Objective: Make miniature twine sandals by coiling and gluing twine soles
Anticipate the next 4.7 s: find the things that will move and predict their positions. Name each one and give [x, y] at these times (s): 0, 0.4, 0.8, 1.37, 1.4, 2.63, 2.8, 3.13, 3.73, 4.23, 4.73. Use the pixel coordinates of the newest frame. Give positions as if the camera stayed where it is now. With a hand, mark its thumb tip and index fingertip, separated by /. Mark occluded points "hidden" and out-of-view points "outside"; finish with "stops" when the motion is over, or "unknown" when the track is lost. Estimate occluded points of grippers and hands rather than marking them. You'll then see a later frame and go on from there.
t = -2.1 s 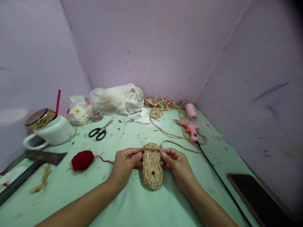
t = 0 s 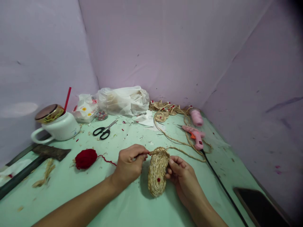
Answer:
coiled twine sandal sole: [158, 173] [157, 172] [157, 170] [151, 167] [152, 167] [155, 170] [154, 170] [155, 170] [155, 171] [156, 171] [148, 166]
short braided twine strap with red tie: [160, 151] [160, 151] [160, 150] [154, 149] [155, 149] [157, 151] [157, 150] [157, 150] [157, 151] [158, 151] [152, 154]
left hand: [145, 154]/[151, 156] [146, 155]/[153, 157] [153, 161]/[153, 156] [149, 154]/[145, 152] [149, 154]/[145, 152] [151, 157]/[146, 155] [151, 157]/[146, 154] [151, 157]/[146, 155] [152, 158]/[146, 156] [152, 159]/[145, 157] [134, 154]/[135, 140]
right hand: [166, 158]/[169, 161] [167, 158]/[170, 162] [167, 157]/[170, 161] [164, 158]/[162, 158] [164, 158]/[162, 158] [167, 160]/[168, 160] [167, 160]/[168, 160] [168, 161]/[169, 159] [168, 161]/[169, 159] [167, 162]/[169, 160] [164, 162]/[166, 161]

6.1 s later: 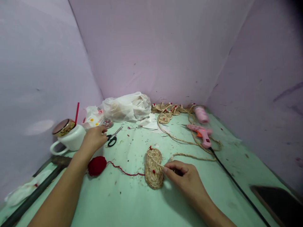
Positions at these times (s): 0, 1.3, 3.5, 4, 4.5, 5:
black-handled scissors: [114, 137] [119, 134] hidden [154, 179] [153, 177] [130, 136]
short braided twine strap with red tie: [155, 161] [156, 156] [152, 166] [152, 167] [152, 169] [153, 171]
long braided twine rope: [190, 156] [191, 156] [194, 158] [192, 158] [198, 157] [173, 136]
left hand: [105, 135]/[107, 132] [119, 139]/[119, 123] unknown
right hand: [163, 168]/[163, 174] [165, 164]/[166, 169] [168, 177]/[169, 147] [165, 181]/[166, 149] [170, 167]/[170, 148] [181, 149]/[176, 138]

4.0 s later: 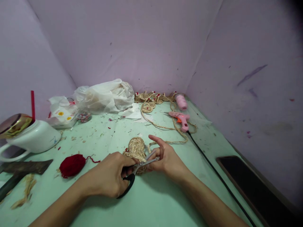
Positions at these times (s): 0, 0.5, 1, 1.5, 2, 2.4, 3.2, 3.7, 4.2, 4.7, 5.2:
black-handled scissors: [135, 168] [133, 167] [109, 128] [105, 131] stops
short braided twine strap with red tie: [135, 157] [136, 159] [137, 160] [147, 156] [150, 160] [161, 169] [160, 164] [148, 175] [134, 167] [132, 169] [149, 193]
long braided twine rope: [171, 143] [176, 141] [155, 124] [159, 126] stops
left hand: [123, 178]/[125, 177] [124, 176]/[137, 173] [108, 134]/[108, 133] [140, 160]/[140, 164] [138, 168]/[141, 172] [114, 168]/[117, 168] [119, 170]/[118, 172] [126, 174]/[120, 175] [124, 168]/[122, 174] [124, 168]/[125, 175] [124, 166]/[128, 174]
right hand: [146, 169]/[148, 138] [152, 154]/[152, 136] [162, 135]/[158, 125] [147, 154]/[146, 162] [149, 151]/[146, 158] [154, 148]/[154, 156] [152, 146]/[148, 155] [134, 158]/[132, 163] [131, 167]/[130, 177] [133, 171]/[131, 182] [125, 169]/[130, 171]

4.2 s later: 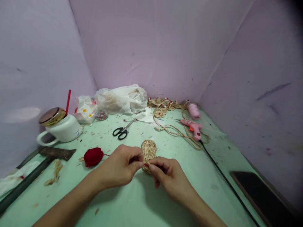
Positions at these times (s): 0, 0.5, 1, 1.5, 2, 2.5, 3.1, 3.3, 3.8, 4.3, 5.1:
red yarn ball: [93, 157] [93, 157] [93, 157] [93, 157] [95, 158] [96, 158] [104, 158] stops
short braided twine strap with red tie: [147, 166] [146, 168] [163, 191] [153, 171] [156, 181] [154, 187] [151, 177] [150, 174] [148, 167] [158, 189] [161, 197]
left hand: [141, 164]/[140, 169] [142, 164]/[144, 170] [142, 163]/[146, 171] [142, 163]/[144, 169] [152, 166]/[148, 170] [154, 168]/[148, 172] [154, 163]/[157, 170] [153, 160]/[151, 168] [148, 157]/[144, 162] [148, 161]/[146, 165] [150, 163]/[151, 167]
right hand: [148, 165]/[145, 174] [148, 169]/[146, 178] [145, 165]/[147, 168] [150, 166]/[150, 173] [152, 165]/[152, 175] [149, 179]/[153, 187] [157, 163]/[155, 167] [156, 167]/[150, 169] [148, 171]/[151, 168] [148, 169]/[150, 166] [152, 165]/[151, 167]

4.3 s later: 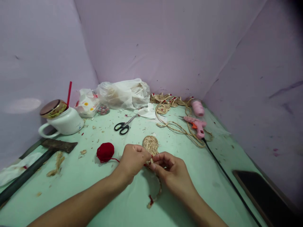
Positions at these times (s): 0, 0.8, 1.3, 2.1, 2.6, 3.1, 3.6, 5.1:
short braided twine strap with red tie: [159, 185] [162, 192] [161, 200] [144, 186] [140, 184] [143, 180] [144, 182] [146, 184]
left hand: [150, 156]/[148, 160] [152, 159]/[153, 163] [152, 158]/[151, 161] [152, 161]/[154, 165] [149, 161]/[151, 164] [143, 164]/[145, 170] [147, 156]/[145, 161] [149, 165]/[151, 171]
right hand: [150, 165]/[152, 162] [154, 161]/[153, 163] [156, 163]/[152, 160] [156, 168]/[154, 172] [155, 168]/[156, 169] [151, 161]/[155, 164] [149, 159]/[153, 161] [153, 165]/[156, 164]

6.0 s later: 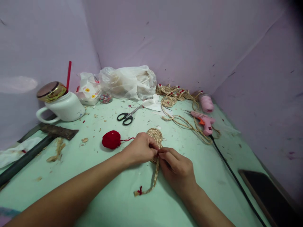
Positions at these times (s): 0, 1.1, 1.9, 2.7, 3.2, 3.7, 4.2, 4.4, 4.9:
short braided twine strap with red tie: [155, 177] [156, 174] [168, 178] [170, 180] [169, 179] [169, 173] [178, 167] stops
left hand: [156, 153]/[161, 155] [153, 152]/[157, 155] [153, 139]/[157, 143] [158, 152]/[154, 158] [159, 148]/[156, 156] [163, 146]/[163, 157] [165, 148]/[157, 161] [138, 124]/[139, 123] [125, 123]/[124, 120]
right hand: [162, 156]/[158, 160] [166, 156]/[164, 160] [170, 155]/[171, 161] [167, 151]/[172, 164] [171, 153]/[173, 164] [171, 149]/[165, 149] [179, 142]/[173, 146] [179, 141]/[175, 147] [176, 142]/[173, 148]

